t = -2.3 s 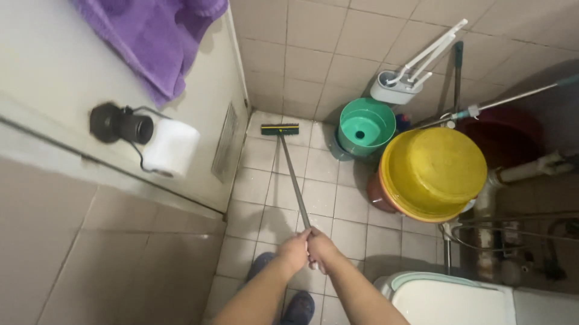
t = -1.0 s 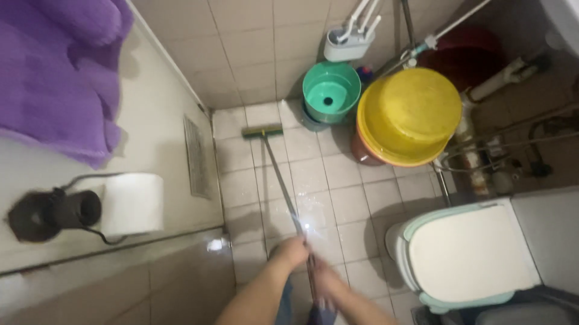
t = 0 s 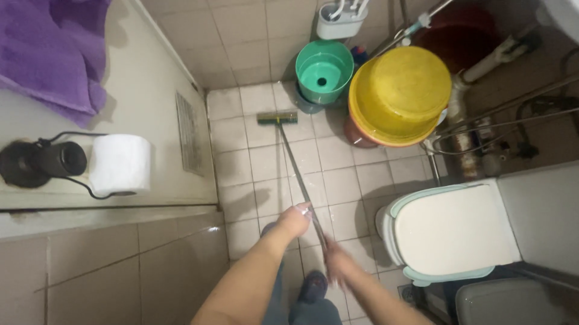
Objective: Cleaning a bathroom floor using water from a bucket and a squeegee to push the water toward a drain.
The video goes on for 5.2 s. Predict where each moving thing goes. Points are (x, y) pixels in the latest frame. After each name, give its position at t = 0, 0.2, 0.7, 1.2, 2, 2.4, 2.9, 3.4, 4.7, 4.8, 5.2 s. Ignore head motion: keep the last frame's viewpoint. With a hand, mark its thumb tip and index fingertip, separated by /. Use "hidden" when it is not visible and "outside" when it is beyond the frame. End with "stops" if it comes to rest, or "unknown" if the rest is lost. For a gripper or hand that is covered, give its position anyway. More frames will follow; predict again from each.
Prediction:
long-handled green and yellow floor squeegee: (298, 176) (293, 152) (290, 144) (264, 152) (235, 159) (229, 162) (239, 164) (261, 181) (282, 153) (285, 158) (298, 167)
left hand: (310, 212)/(308, 202) (306, 216)/(305, 204) (297, 211)/(295, 203) (284, 212)/(283, 204) (253, 201)/(249, 195) (244, 198)/(243, 193) (248, 199)/(246, 195) (253, 196)/(249, 191) (277, 214)/(272, 207) (278, 217)/(273, 209) (301, 223)/(299, 218)
right hand: (325, 247)/(324, 233) (313, 206)/(311, 194) (313, 209)/(312, 191) (292, 206)/(292, 205) (262, 235)/(259, 216) (252, 234)/(250, 224) (255, 241)/(258, 226) (285, 255)/(287, 240) (303, 206)/(304, 197) (307, 220)/(309, 208) (321, 230)/(323, 219)

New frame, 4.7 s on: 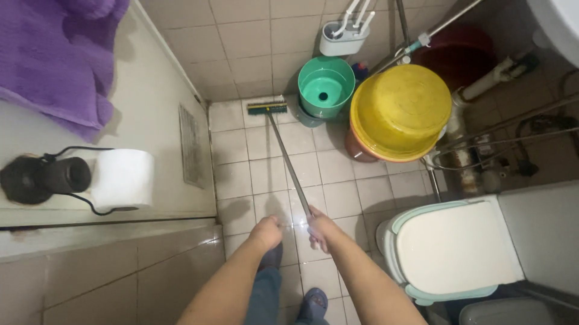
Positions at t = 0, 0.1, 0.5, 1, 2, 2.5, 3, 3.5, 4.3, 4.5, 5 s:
long-handled green and yellow floor squeegee: (288, 162) (290, 167) (303, 177) (331, 227) (344, 238) (367, 247) (367, 244) (363, 249) (292, 209) (291, 224) (281, 222)
left hand: (282, 224)/(276, 217) (283, 227)/(278, 219) (306, 234)/(304, 228) (343, 271)/(336, 259) (343, 289)/(339, 275) (353, 290)/(347, 277) (351, 290)/(345, 277) (357, 293)/(349, 278) (317, 281)/(311, 270) (306, 277)/(301, 265) (300, 272)/(295, 265)
right hand: (308, 216)/(309, 207) (312, 231)/(313, 218) (327, 241)/(328, 230) (371, 311)/(367, 293) outside/(384, 312) outside outside/(390, 317) outside (329, 271)/(329, 259) (346, 304)/(345, 284) (337, 304)/(335, 281)

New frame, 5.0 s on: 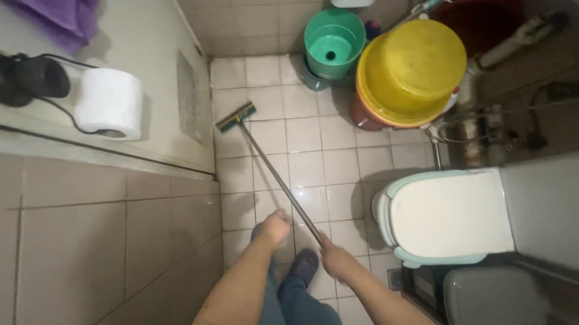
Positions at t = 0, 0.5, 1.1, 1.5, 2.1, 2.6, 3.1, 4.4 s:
long-handled green and yellow floor squeegee: (274, 172) (294, 176) (336, 208) (349, 183) (347, 197) (349, 196) (349, 179) (346, 176)
left hand: (289, 221)/(285, 215) (301, 238)/(304, 225) (337, 248)/(332, 237) (348, 239)/(343, 225) (344, 237)/(341, 218) (337, 223)/(332, 214) (348, 210)/(339, 191) (343, 206)/(333, 191)
right hand: (323, 252)/(323, 232) (337, 258)/(338, 241) (349, 308)/(355, 292) (345, 255)/(346, 243) (346, 280)/(340, 254) (340, 268)/(341, 247) (349, 230)/(344, 220) (341, 230)/(339, 220)

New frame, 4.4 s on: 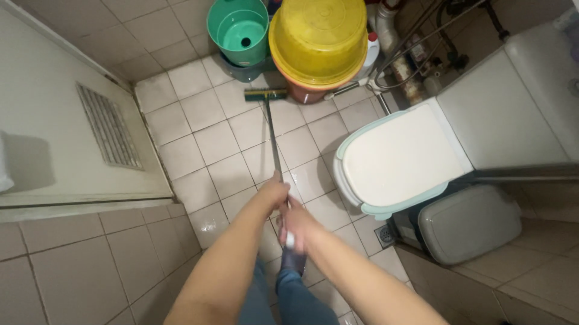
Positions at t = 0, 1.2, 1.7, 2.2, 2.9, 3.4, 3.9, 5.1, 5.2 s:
long-handled green and yellow floor squeegee: (275, 152) (327, 168) (328, 141) (337, 106) (351, 85) (349, 84) (354, 91) (328, 93) (338, 90)
left hand: (285, 182)/(274, 171) (319, 204)/(314, 196) (305, 172)/(304, 182) (319, 126)/(320, 133) (320, 115)/(318, 119) (313, 108)/(313, 114) (317, 129)/(321, 127) (277, 120)/(282, 120) (285, 117)/(285, 118)
right hand: (279, 206)/(277, 196) (306, 215)/(301, 209) (293, 175)/(291, 173) (300, 132)/(300, 130) (310, 108)/(311, 103) (309, 109)/(310, 107) (292, 139)/(314, 134) (266, 105)/(273, 104) (283, 105)/(286, 104)

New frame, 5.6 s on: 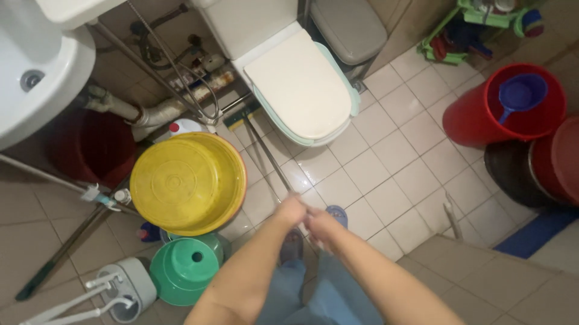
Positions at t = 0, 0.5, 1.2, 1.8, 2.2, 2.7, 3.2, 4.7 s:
long-handled green and yellow floor squeegee: (271, 162) (267, 156) (275, 170) (276, 173) (275, 172) (283, 184) (322, 215) (370, 235)
left hand: (303, 205)/(300, 204) (303, 207)/(299, 205) (301, 207)/(299, 209) (308, 213)/(304, 213) (299, 206)/(295, 202) (308, 209)/(300, 205) (348, 252)/(337, 246) (379, 276)/(370, 265)
right hand: (304, 219)/(297, 207) (306, 218)/(298, 203) (314, 231)/(313, 223) (315, 236)/(313, 221) (311, 229)/(309, 216) (328, 248)/(326, 233) (374, 289)/(368, 270) outside/(402, 307)

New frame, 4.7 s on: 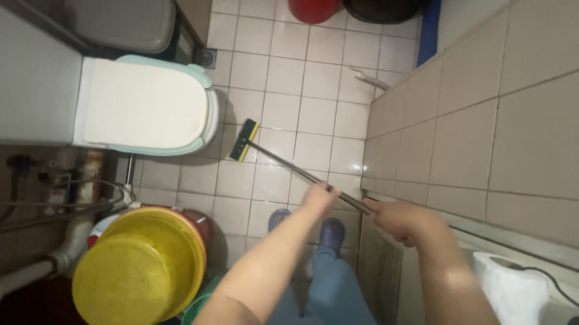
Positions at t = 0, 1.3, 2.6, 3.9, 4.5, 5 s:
long-handled green and yellow floor squeegee: (299, 171) (276, 168) (286, 90) outside outside outside
left hand: (337, 189)/(328, 187) (311, 191)/(304, 191) (296, 111)/(303, 113) outside outside outside
right hand: (368, 217)/(359, 200) (332, 221)/(331, 208) (293, 125)/(287, 132) outside outside outside

